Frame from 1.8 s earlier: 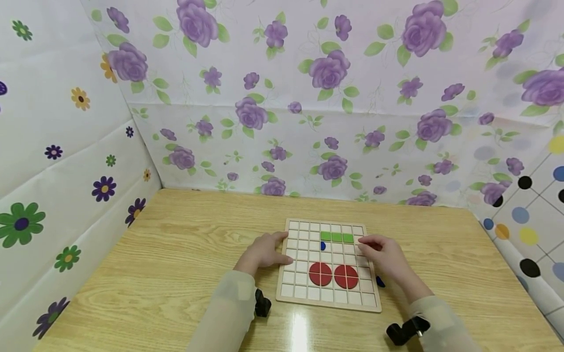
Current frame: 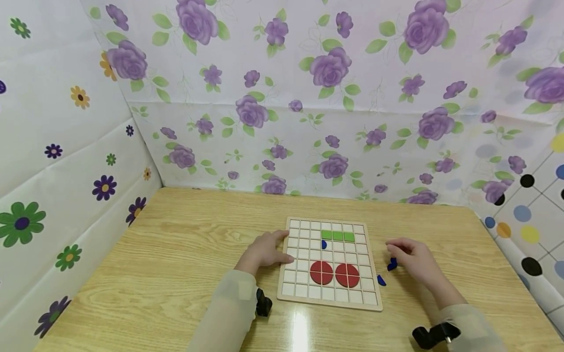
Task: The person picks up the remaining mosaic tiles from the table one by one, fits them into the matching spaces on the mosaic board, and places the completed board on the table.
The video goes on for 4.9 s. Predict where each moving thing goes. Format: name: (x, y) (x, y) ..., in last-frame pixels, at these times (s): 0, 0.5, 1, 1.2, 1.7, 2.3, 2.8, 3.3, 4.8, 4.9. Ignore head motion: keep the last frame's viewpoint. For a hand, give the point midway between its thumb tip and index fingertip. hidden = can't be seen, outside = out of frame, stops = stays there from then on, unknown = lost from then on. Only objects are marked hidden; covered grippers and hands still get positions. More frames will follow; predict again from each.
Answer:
right hand: (381, 241) (385, 245) (386, 252) (386, 254) (385, 255) (388, 256) (386, 258) (385, 261) (386, 252) (387, 252)

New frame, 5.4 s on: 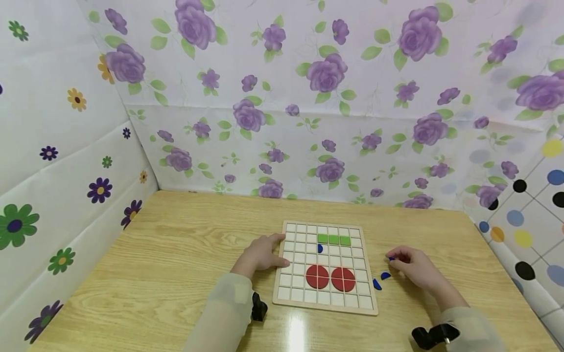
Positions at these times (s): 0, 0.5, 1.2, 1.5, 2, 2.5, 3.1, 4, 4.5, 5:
blue semicircle tile: (391, 259) (390, 258) (388, 256) (386, 256) (378, 259) (370, 258) (365, 257) (356, 255) (350, 254) (345, 255)
right hand: (382, 255) (378, 254) (376, 253) (373, 252) (369, 250) (362, 248) (358, 248) (350, 246) (344, 246) (338, 246)

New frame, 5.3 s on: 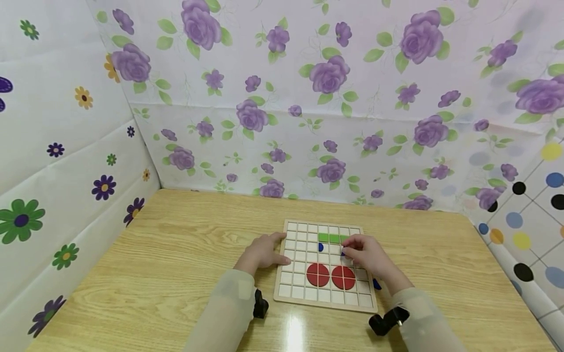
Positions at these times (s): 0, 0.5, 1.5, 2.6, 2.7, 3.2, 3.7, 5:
blue semicircle tile: (343, 254) (339, 254) (333, 257) (328, 259) (329, 259) (326, 259) stops
right hand: (337, 245) (333, 246) (328, 248) (324, 251) (323, 251) (324, 253) stops

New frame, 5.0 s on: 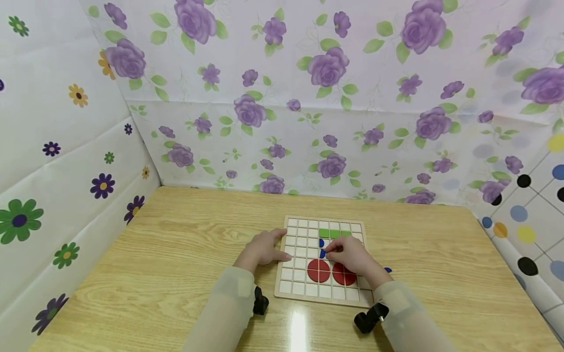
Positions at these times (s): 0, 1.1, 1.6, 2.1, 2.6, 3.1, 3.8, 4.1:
right hand: (321, 252) (323, 248) (332, 247) (341, 247) (347, 246) (357, 247) (369, 250) (372, 253)

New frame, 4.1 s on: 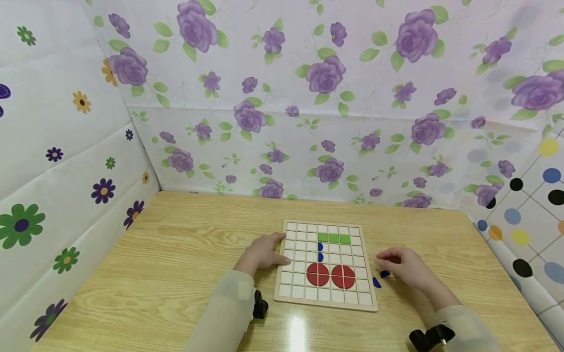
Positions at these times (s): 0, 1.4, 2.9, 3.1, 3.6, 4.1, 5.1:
blue semicircle tile: (385, 274) (384, 272) (383, 266) (382, 264) (380, 262) (375, 259) (362, 254)
right hand: (370, 256) (374, 271) (374, 264) (373, 260) (369, 254) (365, 250) (356, 246)

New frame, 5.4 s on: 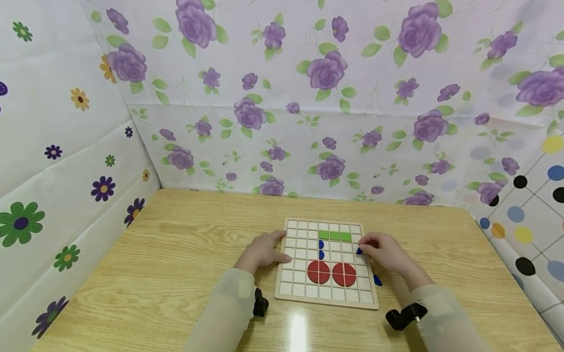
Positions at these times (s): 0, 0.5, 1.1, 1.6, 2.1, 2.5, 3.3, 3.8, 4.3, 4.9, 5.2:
blue semicircle tile: (360, 251) (354, 248) (349, 248) (346, 247) stops
right hand: (354, 243) (348, 241) (342, 241) (340, 241) (339, 241) (340, 242) (339, 242) (340, 241) (347, 243) (354, 249) (358, 256)

